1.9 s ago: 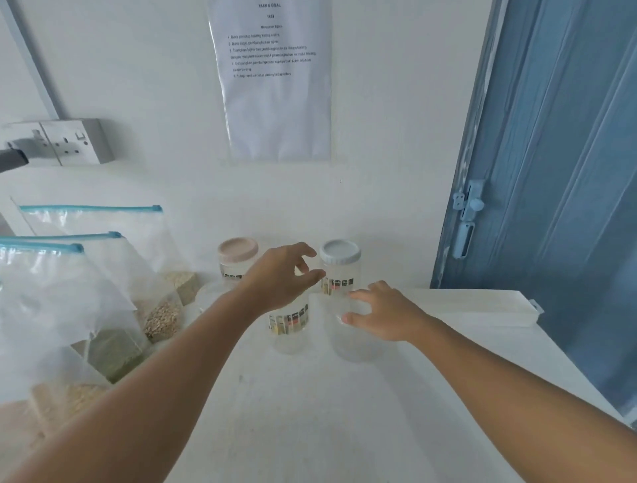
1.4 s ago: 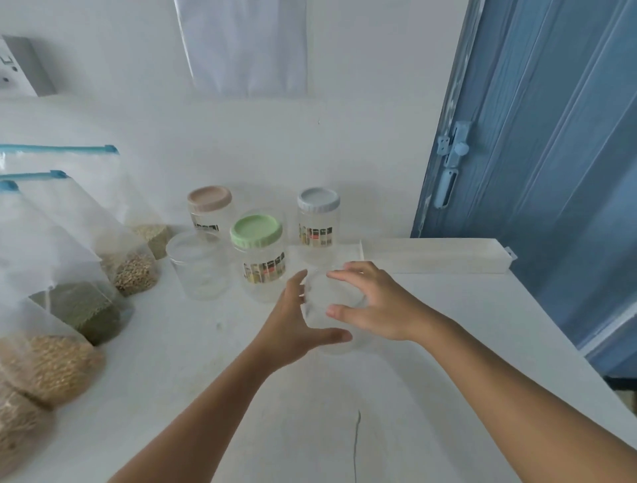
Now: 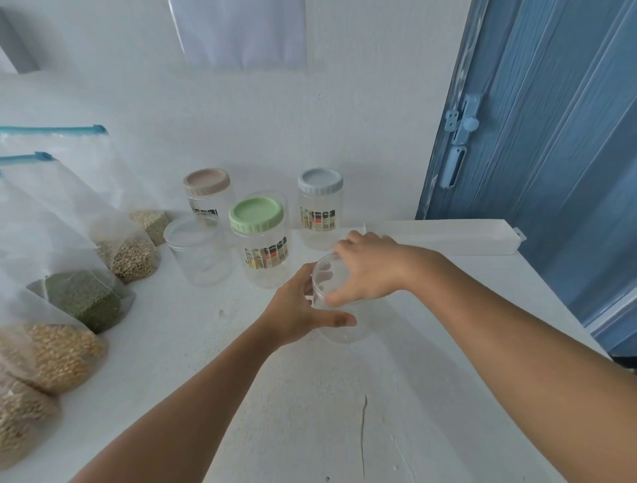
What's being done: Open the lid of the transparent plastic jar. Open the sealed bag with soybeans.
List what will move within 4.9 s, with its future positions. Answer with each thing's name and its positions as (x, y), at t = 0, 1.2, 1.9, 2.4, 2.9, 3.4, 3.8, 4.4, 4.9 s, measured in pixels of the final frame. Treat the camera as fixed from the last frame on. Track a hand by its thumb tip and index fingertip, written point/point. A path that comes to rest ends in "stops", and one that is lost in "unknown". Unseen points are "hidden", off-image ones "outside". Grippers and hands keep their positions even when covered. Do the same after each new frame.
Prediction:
transparent plastic jar: (341, 307) (340, 309) (281, 315) (286, 308) stops
clear round jar lid: (339, 276) (337, 276) (350, 314) stops
zip bag of soybeans: (18, 398) (18, 398) (18, 398) (18, 398) (18, 398) (18, 398) outside outside (182, 280)
left hand: (355, 322)/(332, 264) (353, 324)/(332, 265) (286, 336)/(272, 271) (273, 338)/(244, 270) (204, 320)/(172, 250) outside outside outside outside
right hand: (322, 301)/(337, 255) (340, 312)/(316, 247) (340, 338)/(370, 294) (343, 305)/(370, 269) (248, 278)/(279, 228) (14, 351)/(92, 270) outside outside (196, 242)/(181, 255)

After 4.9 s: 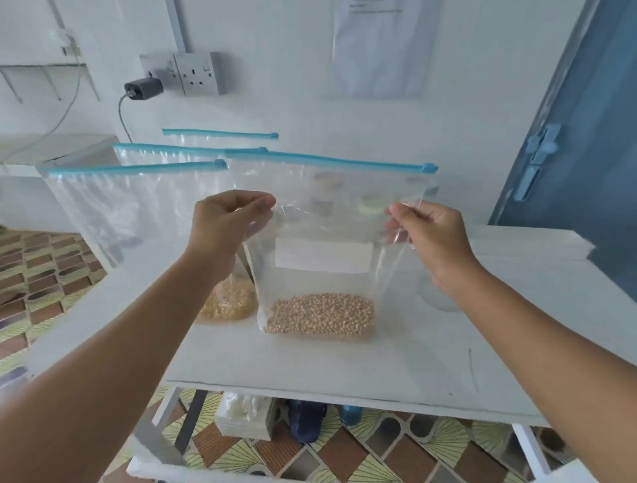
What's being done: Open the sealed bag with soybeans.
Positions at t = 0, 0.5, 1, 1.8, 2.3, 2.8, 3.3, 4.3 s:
zip bag of soybeans: (323, 249) (368, 250) (366, 253) (370, 259) (371, 257) (370, 256) (371, 267) (372, 261)
left hand: (271, 204)/(268, 201) (322, 193)/(316, 188) (418, 169)/(411, 155) (412, 173)/(411, 172) (335, 171)/(332, 166) (307, 169)/(305, 162) (358, 207)/(346, 207) (334, 190)/(343, 199)
right hand: (394, 207)/(387, 213) (450, 183)/(443, 186) (435, 176)/(430, 184) (439, 180)/(435, 177) (455, 184)/(455, 178) (433, 174)/(434, 160) (387, 198)/(380, 198) (367, 203)/(367, 211)

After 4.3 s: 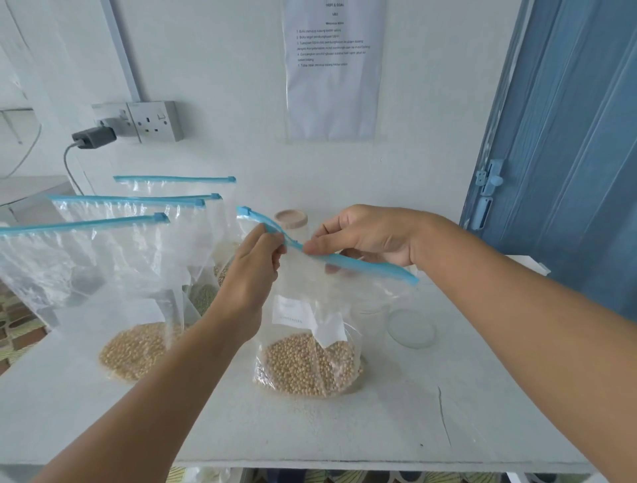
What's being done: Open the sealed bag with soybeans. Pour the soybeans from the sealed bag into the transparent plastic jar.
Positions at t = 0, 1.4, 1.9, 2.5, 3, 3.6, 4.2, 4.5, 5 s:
zip bag of soybeans: (314, 314) (304, 306) (312, 315) (334, 325) (349, 321) (341, 312) (334, 318) stops
left hand: (275, 239)/(282, 250) (289, 221)/(295, 237) (268, 293)/(278, 288) (291, 321)/(295, 322) (265, 307)/(272, 297) (250, 290)/(260, 278) (249, 278)/(256, 269) (232, 270)/(238, 258) (245, 269)/(248, 275)
right hand: (302, 255)/(308, 260) (294, 193)/(277, 194) (333, 227)/(307, 230) (379, 249)/(355, 239) (413, 256)/(391, 243) (419, 265)/(403, 252) (417, 271)/(400, 259) (403, 261)/(398, 251) (407, 264)/(402, 255)

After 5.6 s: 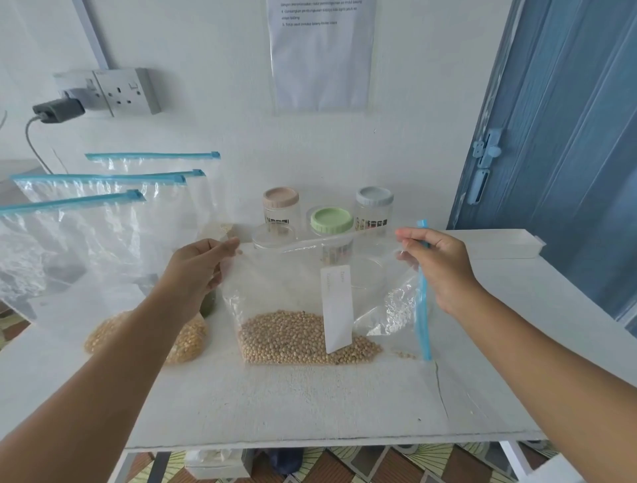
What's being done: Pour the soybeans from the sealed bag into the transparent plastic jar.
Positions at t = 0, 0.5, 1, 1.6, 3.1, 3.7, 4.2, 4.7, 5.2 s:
zip bag of soybeans: (326, 302) (326, 303) (327, 302) (325, 304) (290, 216) (273, 205) (278, 194) (282, 193) (280, 189)
left hand: (240, 239)/(235, 254) (247, 239)/(238, 254) (247, 243)/(239, 256) (247, 283)/(256, 273) (208, 194)/(204, 186) (203, 172)/(194, 164) (218, 150)/(211, 143) (224, 146)/(218, 138) (223, 139)/(217, 130)
right hand: (405, 242)/(399, 232) (403, 239)/(397, 230) (403, 242)/(398, 232) (391, 252)/(387, 239) (371, 173)/(367, 162) (347, 176)/(342, 165) (355, 180)/(351, 170) (359, 185)/(356, 174) (359, 185)/(355, 175)

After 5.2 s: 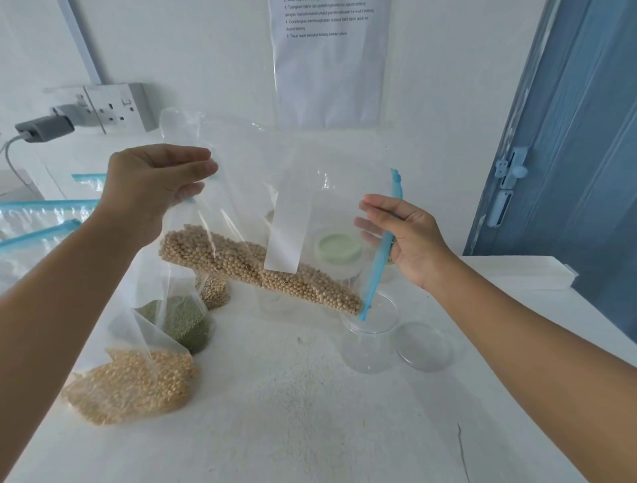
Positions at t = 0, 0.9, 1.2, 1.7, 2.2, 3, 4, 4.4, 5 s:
left hand: (213, 166)/(206, 156) (223, 163)/(215, 152) (218, 155)/(212, 144) (221, 157)/(215, 143) (218, 154)/(213, 142) (220, 153)/(216, 139) (217, 142)/(212, 129) (216, 159)/(215, 136) (212, 168)/(212, 135)

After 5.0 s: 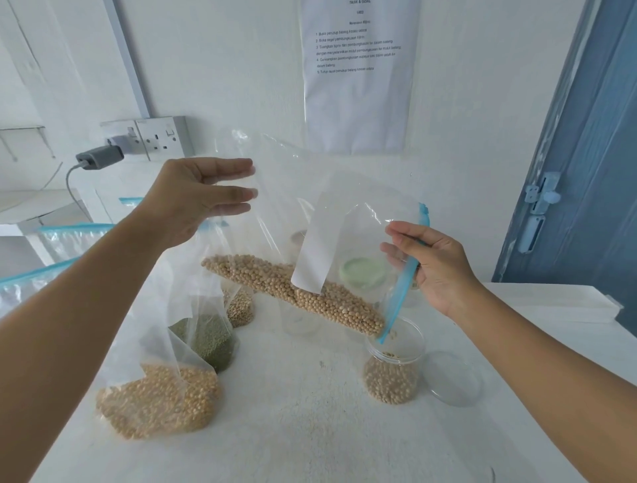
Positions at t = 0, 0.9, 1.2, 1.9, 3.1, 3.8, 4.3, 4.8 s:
left hand: (248, 197)/(248, 166) (253, 185)/(250, 163) (250, 187)/(248, 165) (252, 184)/(249, 162) (253, 181)/(250, 159) (254, 180)/(251, 157) (258, 177)/(255, 154) (261, 177)/(258, 153)

